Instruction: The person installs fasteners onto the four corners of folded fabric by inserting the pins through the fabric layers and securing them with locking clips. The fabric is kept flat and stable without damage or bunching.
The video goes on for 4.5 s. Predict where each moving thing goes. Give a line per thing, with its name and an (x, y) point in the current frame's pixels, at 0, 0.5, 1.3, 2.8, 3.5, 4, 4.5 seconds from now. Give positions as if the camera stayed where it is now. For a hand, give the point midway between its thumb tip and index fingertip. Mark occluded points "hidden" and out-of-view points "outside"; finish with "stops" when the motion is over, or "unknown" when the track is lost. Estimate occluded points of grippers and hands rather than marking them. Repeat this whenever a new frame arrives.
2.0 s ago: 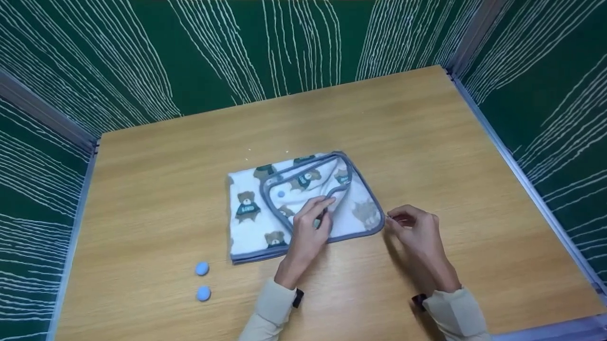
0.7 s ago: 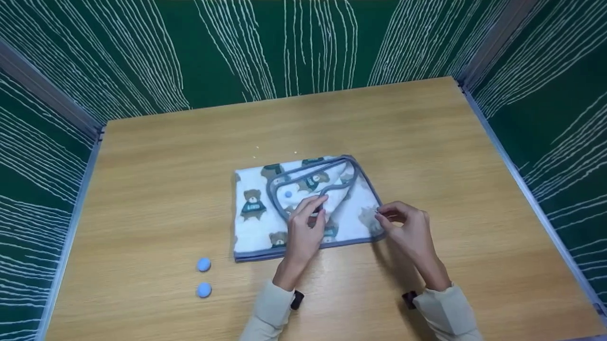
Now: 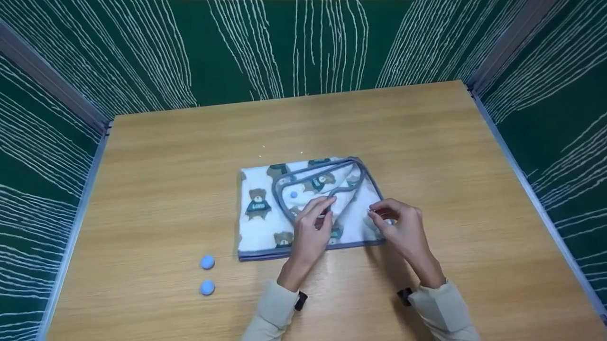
small metal fastener pin: (368, 210) (357, 209) (349, 208) hidden hidden hidden hidden
left hand: (346, 203) (350, 204) (358, 209) (313, 238) (269, 248) (246, 259) (232, 272)
right hand: (382, 210) (370, 208) (361, 206) (363, 208) (360, 211) stops

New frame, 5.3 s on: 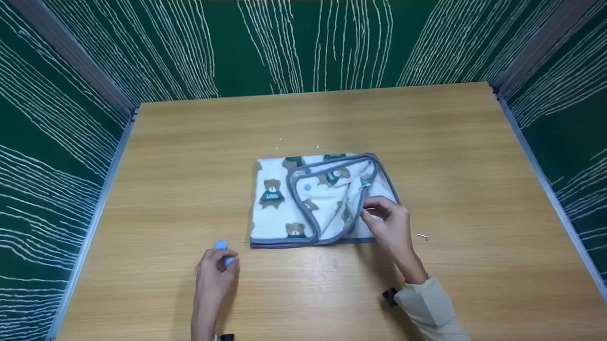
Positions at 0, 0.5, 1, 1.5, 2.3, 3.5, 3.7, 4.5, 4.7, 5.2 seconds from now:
round blue locking clip: (229, 260) (245, 248) (254, 241) (265, 233) (289, 215) (323, 197) (329, 195) (339, 191) stops
left hand: (248, 255) (265, 243) (274, 237) (285, 228) (308, 213) (341, 197) (346, 196) (354, 193) (354, 192) (359, 195)

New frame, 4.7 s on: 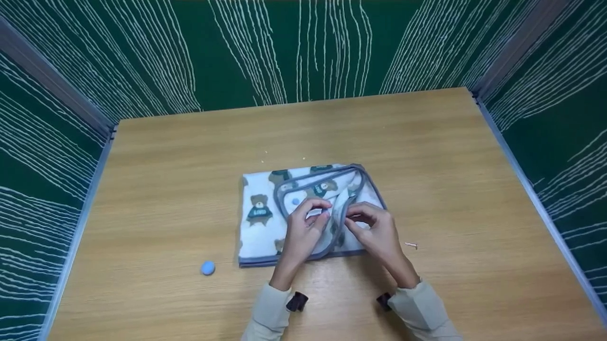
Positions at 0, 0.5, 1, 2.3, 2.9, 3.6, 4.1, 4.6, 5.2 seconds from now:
left hand: (341, 208) (346, 210) (355, 212) (297, 197) (283, 220) (294, 233) (344, 239) (378, 245) (399, 257)
right hand: (356, 214) (355, 214) (354, 214) (378, 221) (386, 226) (404, 232) (416, 239) (425, 246) (427, 246)

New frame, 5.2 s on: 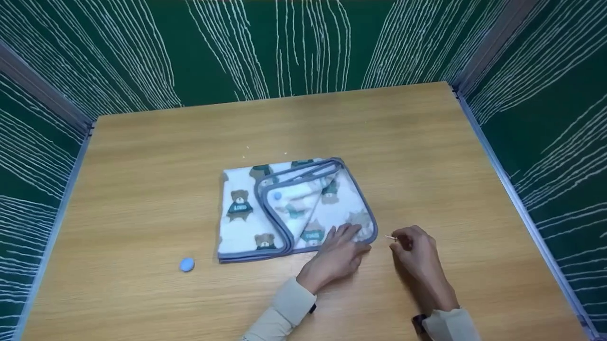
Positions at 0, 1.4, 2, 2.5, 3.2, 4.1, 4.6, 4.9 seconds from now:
folded bear-print fabric: (294, 208) (291, 208) (287, 208) (281, 210) (275, 208) stops
small metal fastener pin: (392, 238) (385, 235) (377, 226) (366, 215) (344, 203) (317, 201) hidden hidden
left hand: (377, 249) (368, 225) (359, 217) (345, 209) (325, 203) (320, 209) (330, 220) (327, 231)
right hand: (405, 238) (400, 234) (391, 226) (380, 216) (357, 202) (331, 199) stops

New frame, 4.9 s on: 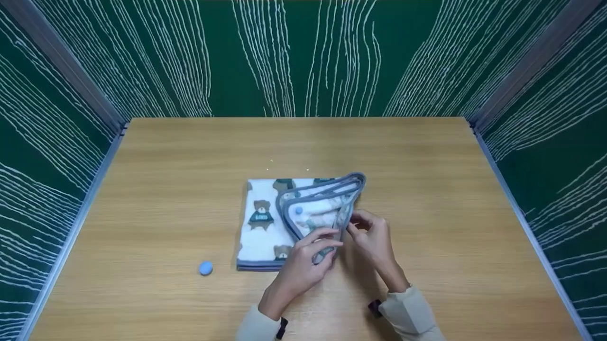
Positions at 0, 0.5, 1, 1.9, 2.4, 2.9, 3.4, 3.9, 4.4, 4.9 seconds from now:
round blue locking clip: (206, 268) (206, 268) (206, 268) (206, 268) (207, 269) (207, 269) (207, 270) (227, 257) (252, 249) (281, 238)
left hand: (351, 247) (328, 249) (303, 248) (255, 252) (233, 259) (223, 265) (224, 265) (242, 253) (269, 246) (297, 236)

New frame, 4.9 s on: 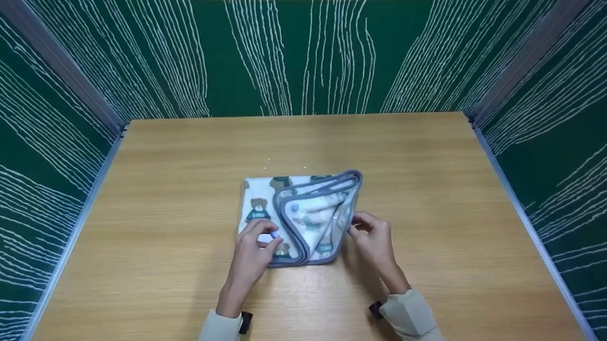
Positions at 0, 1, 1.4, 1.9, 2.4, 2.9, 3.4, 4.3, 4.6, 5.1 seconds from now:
folded bear-print fabric: (294, 219) (296, 219) (295, 219) (296, 220) (295, 220) (292, 220) (291, 219) (289, 218) (290, 219) (309, 224)
round blue locking clip: (275, 234) (308, 220) (321, 219) (329, 219) (333, 223) hidden hidden hidden hidden (374, 244)
left hand: (293, 232) (325, 219) (338, 219) (345, 219) (349, 220) (349, 216) (321, 203) (300, 204) (324, 204) (384, 270)
right hand: (357, 218) (358, 217) (357, 217) (357, 218) (355, 220) (347, 217) (339, 217) (344, 223) (355, 221) (399, 231)

